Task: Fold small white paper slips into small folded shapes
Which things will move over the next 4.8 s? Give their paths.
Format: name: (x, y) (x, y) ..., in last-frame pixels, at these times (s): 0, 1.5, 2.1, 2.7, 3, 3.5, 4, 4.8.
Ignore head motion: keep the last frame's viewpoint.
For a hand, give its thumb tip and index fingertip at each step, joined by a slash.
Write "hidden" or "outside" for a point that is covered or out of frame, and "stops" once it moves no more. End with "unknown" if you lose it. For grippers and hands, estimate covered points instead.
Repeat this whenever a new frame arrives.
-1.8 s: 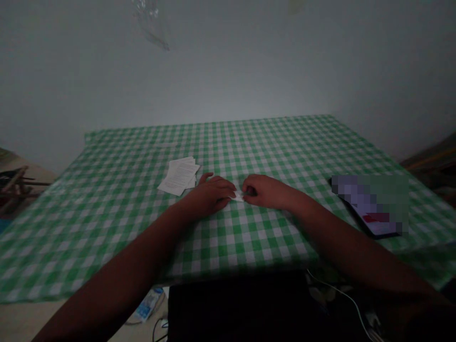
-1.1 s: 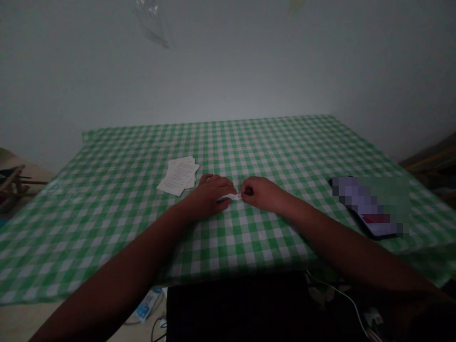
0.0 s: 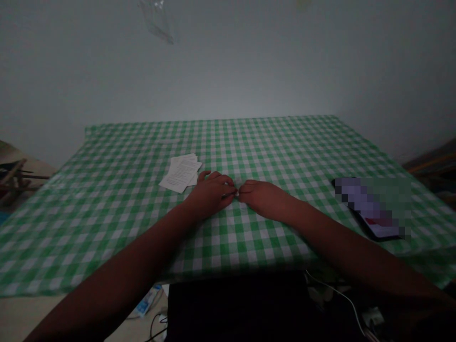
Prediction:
left hand: (233, 197)/(236, 195) (223, 200)/(239, 202) (225, 202)/(243, 202) (224, 203)/(240, 203) (225, 203)/(241, 203) (224, 203)/(241, 203) (224, 204)/(240, 204) (234, 204)/(241, 198)
right hand: (245, 201)/(240, 206) (247, 196)/(245, 196) (244, 199)/(247, 200) (243, 198)/(246, 200) (243, 199)/(246, 201) (244, 202)/(247, 204) (244, 199)/(245, 201) (242, 197)/(238, 198)

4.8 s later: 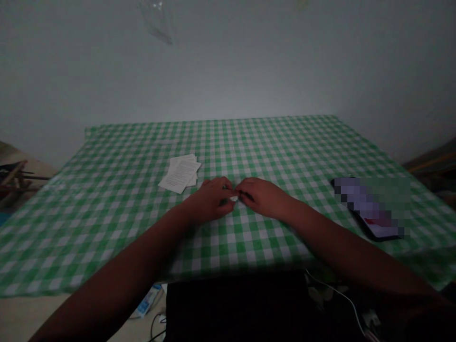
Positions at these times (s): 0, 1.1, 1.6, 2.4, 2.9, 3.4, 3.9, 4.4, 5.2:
left hand: (233, 204)/(240, 198) (225, 207)/(235, 197) (224, 206)/(234, 195) (228, 207)/(233, 202) (230, 206)/(233, 202) (232, 204)/(234, 200) (230, 205)/(234, 202) (232, 203)/(233, 202) (229, 207)/(234, 202)
right hand: (241, 197)/(237, 198) (235, 207)/(236, 199) (232, 212)/(232, 196) (231, 206)/(235, 197) (232, 206)/(235, 197) (230, 208)/(236, 198) (233, 212)/(234, 198) (229, 207)/(236, 201) (234, 203)/(239, 201)

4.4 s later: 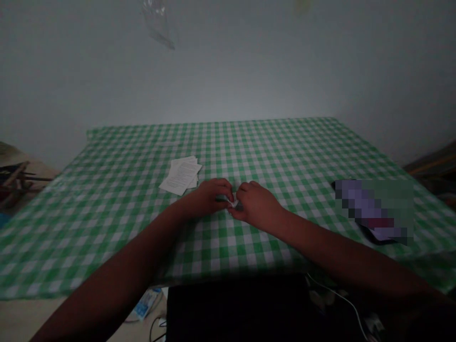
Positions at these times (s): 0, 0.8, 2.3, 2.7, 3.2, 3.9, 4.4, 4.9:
small folded white paper slip: (233, 202) (232, 203) (233, 198) (233, 200) (231, 196) (232, 196) (235, 194) (237, 191)
left hand: (232, 205)/(233, 204) (229, 209)/(234, 203) (232, 201)/(231, 199) (232, 199)/(231, 199) (228, 194)/(229, 197) (232, 207)/(231, 191) (230, 204)/(233, 192) (236, 203)/(238, 196)
right hand: (228, 209)/(236, 203) (234, 205)/(239, 203) (231, 206)/(232, 201) (232, 205)/(232, 202) (230, 202)/(234, 197) (241, 196)/(230, 190) (241, 197)/(234, 190) (239, 194)/(233, 186)

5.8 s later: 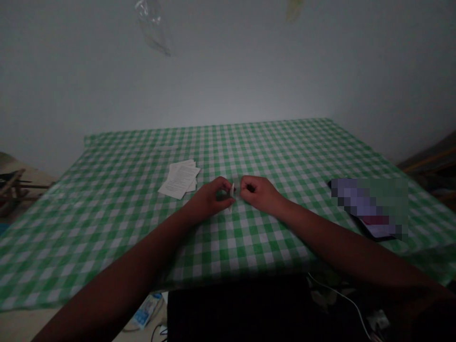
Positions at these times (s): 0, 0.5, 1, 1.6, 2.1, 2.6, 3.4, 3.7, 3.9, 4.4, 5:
right hand: (244, 190)/(248, 194) (235, 196)/(236, 195) (237, 195)/(235, 193) (239, 197)/(231, 193) (239, 197)/(230, 194) (232, 203)/(230, 198) (236, 196)/(235, 192) (237, 194)/(236, 192) (238, 195)/(235, 193) (240, 193)/(235, 193) (240, 199)/(232, 202)

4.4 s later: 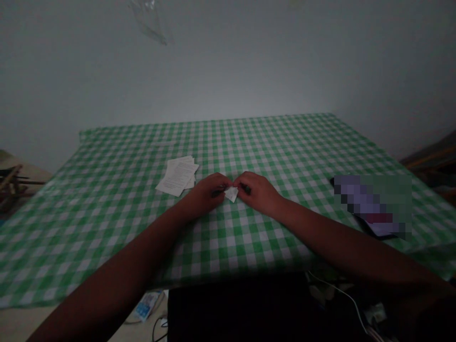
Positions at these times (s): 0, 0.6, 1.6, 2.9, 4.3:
left hand: (224, 195)/(235, 188) (223, 199)/(234, 197) (226, 201)/(232, 199) (227, 202)/(234, 196) (231, 196)/(234, 184)
right hand: (240, 190)/(234, 190) (240, 196)/(231, 199) (235, 201)/(232, 203) (236, 198)/(232, 200) (234, 189)/(234, 190)

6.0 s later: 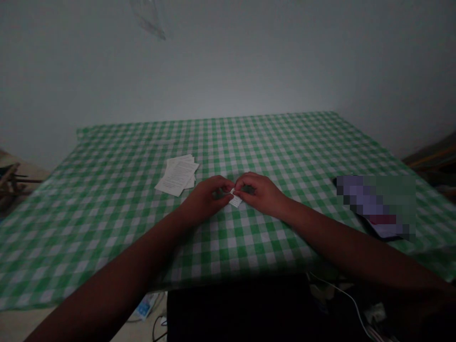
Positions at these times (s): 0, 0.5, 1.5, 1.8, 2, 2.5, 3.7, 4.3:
left hand: (233, 196)/(235, 191) (234, 197)/(236, 194) (233, 197)/(232, 200) (225, 191)/(225, 193) (223, 191)/(224, 193) (223, 190)/(223, 194) (223, 194)/(224, 192) (221, 196)/(227, 191)
right hand: (236, 192)/(237, 193) (236, 193)/(237, 194) (233, 198)/(240, 195) (234, 194)/(232, 195) (231, 202)/(227, 205) (228, 202)/(227, 206) (241, 195)/(235, 196) (239, 197)/(234, 192)

